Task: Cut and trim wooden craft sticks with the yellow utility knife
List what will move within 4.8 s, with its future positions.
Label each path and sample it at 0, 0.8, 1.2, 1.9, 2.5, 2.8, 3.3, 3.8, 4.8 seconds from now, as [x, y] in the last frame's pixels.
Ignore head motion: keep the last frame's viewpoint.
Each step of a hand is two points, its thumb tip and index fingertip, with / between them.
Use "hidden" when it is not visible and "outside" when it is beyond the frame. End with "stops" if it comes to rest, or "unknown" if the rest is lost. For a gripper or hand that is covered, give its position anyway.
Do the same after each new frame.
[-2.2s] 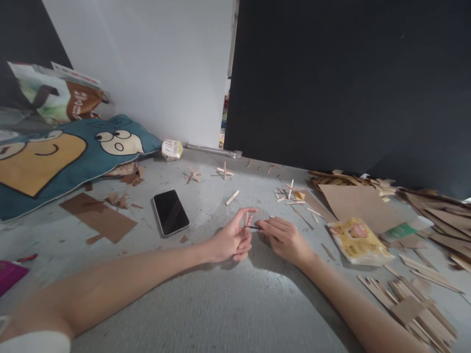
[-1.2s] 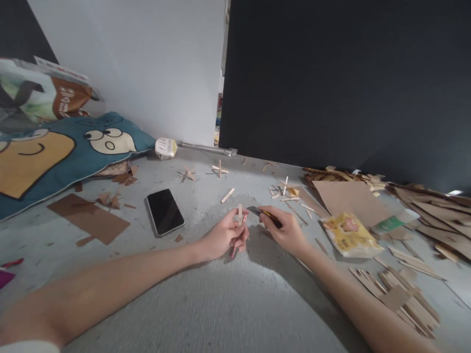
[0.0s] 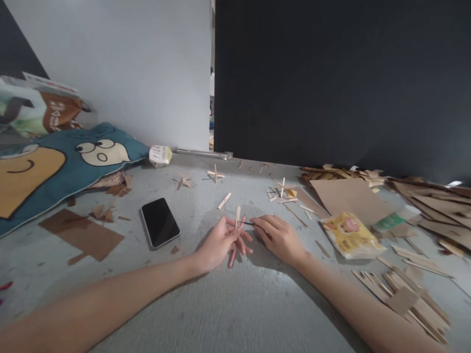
yellow and black utility knife: [258, 227] [271, 263] [272, 268] [276, 276] [274, 267] [273, 266] [273, 263] [254, 229] [253, 230]
left hand: [244, 225]/[235, 230] [244, 224]/[234, 228] [246, 227]/[237, 231] [243, 231]/[240, 237] [242, 224]/[237, 234] [241, 223]/[236, 233] [240, 221]/[236, 231] [235, 214]/[232, 226] [240, 220]/[238, 233]
right hand: [256, 227]/[248, 225] [250, 235]/[257, 252] [250, 238]/[260, 257] [253, 244]/[265, 263] [247, 241]/[260, 259] [245, 239]/[258, 258] [246, 237]/[256, 255] [255, 233]/[243, 223] [256, 233]/[243, 224]

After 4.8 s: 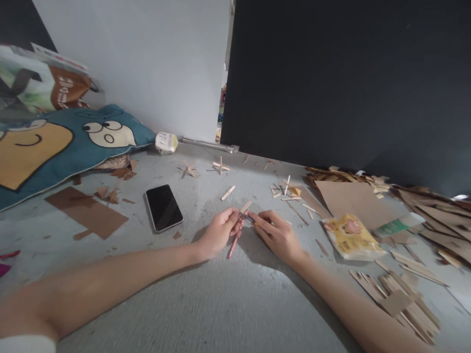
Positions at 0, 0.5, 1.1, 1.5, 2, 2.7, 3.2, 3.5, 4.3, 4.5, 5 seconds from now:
left hand: [244, 210]/[240, 223] [244, 212]/[245, 224] [244, 212]/[244, 224] [245, 212]/[244, 225] [250, 216]/[243, 230] [251, 217]/[244, 228] [250, 218]/[244, 229] [247, 213]/[242, 228] [245, 213]/[241, 229] [247, 216]/[243, 231] [247, 216]/[243, 231]

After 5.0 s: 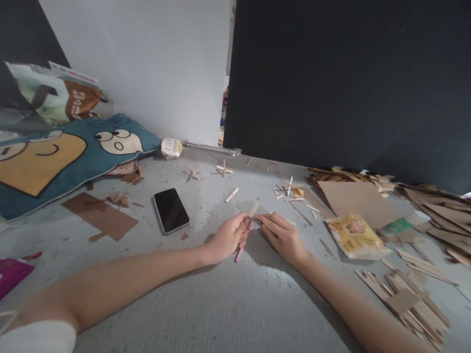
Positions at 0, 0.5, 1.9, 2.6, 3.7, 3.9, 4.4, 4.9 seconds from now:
yellow and black utility knife: [262, 224] [262, 224] [271, 225] [265, 225] [270, 261] [271, 263] [271, 270] [274, 271]
left hand: [252, 216]/[248, 231] [250, 217]/[248, 232] [246, 219]/[254, 218] [250, 224]/[257, 218] [250, 222]/[247, 217] [248, 222]/[249, 216] [249, 226]/[251, 219] [248, 218]/[249, 214]
right hand: [263, 225]/[250, 217] [263, 226]/[251, 217] [268, 224]/[257, 217] [266, 226]/[253, 220] [252, 233]/[261, 250] stops

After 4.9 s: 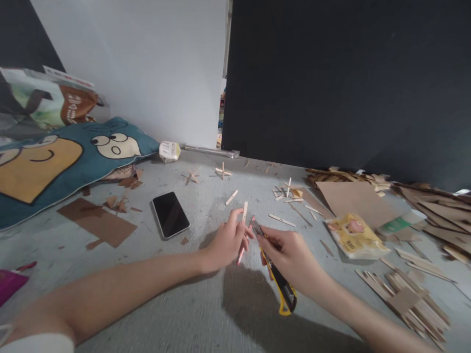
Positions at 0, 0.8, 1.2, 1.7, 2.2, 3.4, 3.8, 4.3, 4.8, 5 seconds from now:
yellow and black utility knife: [277, 275] [275, 274] [274, 274] [270, 271] [269, 267] [266, 248] [257, 249] [297, 246] [302, 227] [302, 228]
wooden craft stick: [244, 213] [250, 216] [250, 217] [249, 216] [247, 215] [243, 208] [244, 209] [252, 219] [256, 231] [251, 234]
left hand: [249, 221]/[250, 217] [249, 222]/[254, 222] [247, 221]/[254, 224] [246, 216]/[249, 224] [245, 214]/[249, 221] [247, 212]/[248, 218] [246, 215]/[249, 206] [249, 222]/[258, 213] [257, 251]/[266, 240] [255, 248]/[262, 242]
right hand: [255, 237]/[263, 253] [253, 239]/[259, 254] [253, 238]/[258, 253] [249, 236]/[252, 251] [250, 234]/[252, 247] [260, 221]/[260, 218] [260, 240]/[247, 226] [270, 227]/[267, 227] [280, 212]/[271, 217] [281, 213]/[271, 219]

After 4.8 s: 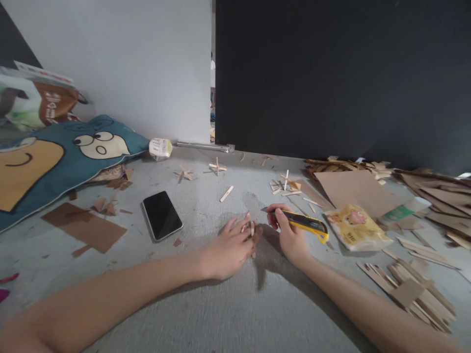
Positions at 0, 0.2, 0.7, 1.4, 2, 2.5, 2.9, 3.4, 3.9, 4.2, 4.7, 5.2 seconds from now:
yellow and black utility knife: [300, 223] [299, 223] [288, 238] [284, 239] [281, 247] [282, 245] [280, 245] [281, 233] [282, 222] [281, 218] [287, 217] [260, 240]
left hand: [254, 249]/[264, 236] [252, 246]/[259, 239] [245, 237]/[250, 224] [246, 236]/[253, 227] [248, 237]/[252, 231] [248, 237]/[251, 231] [250, 239]/[251, 232] [252, 241]/[251, 231] [253, 244]/[248, 239] [253, 244]/[248, 241] [252, 244]/[247, 236] [251, 242]/[248, 216]
right hand: [276, 208]/[268, 213] [277, 209]/[267, 215] [261, 222]/[256, 228] [257, 225]/[253, 231] [258, 230]/[250, 233] [259, 228]/[251, 232] [257, 228]/[250, 233] [258, 219]/[251, 231] [259, 216]/[255, 223] [261, 216]/[255, 222] [267, 208]/[258, 216] [268, 220]/[252, 217]

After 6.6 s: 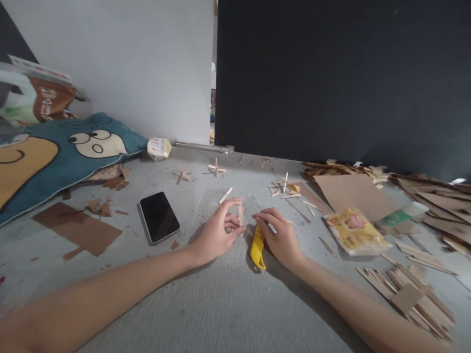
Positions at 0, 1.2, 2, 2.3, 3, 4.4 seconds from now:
yellow and black utility knife: [258, 246] [265, 213] [256, 229] [256, 230] [250, 230] [252, 223]
wooden craft stick: [241, 215] [233, 201] [233, 209] [233, 210] [233, 214] [235, 204]
left hand: [245, 228]/[243, 206] [233, 208]/[230, 213] [233, 210]/[232, 217] [233, 210]/[233, 217] [231, 214]/[233, 223] [235, 206]/[233, 212]
right hand: [258, 218]/[252, 221] [265, 221]/[259, 204] [258, 236]/[248, 215] [257, 237]/[246, 215] [251, 236]/[242, 218] [255, 231]/[247, 212]

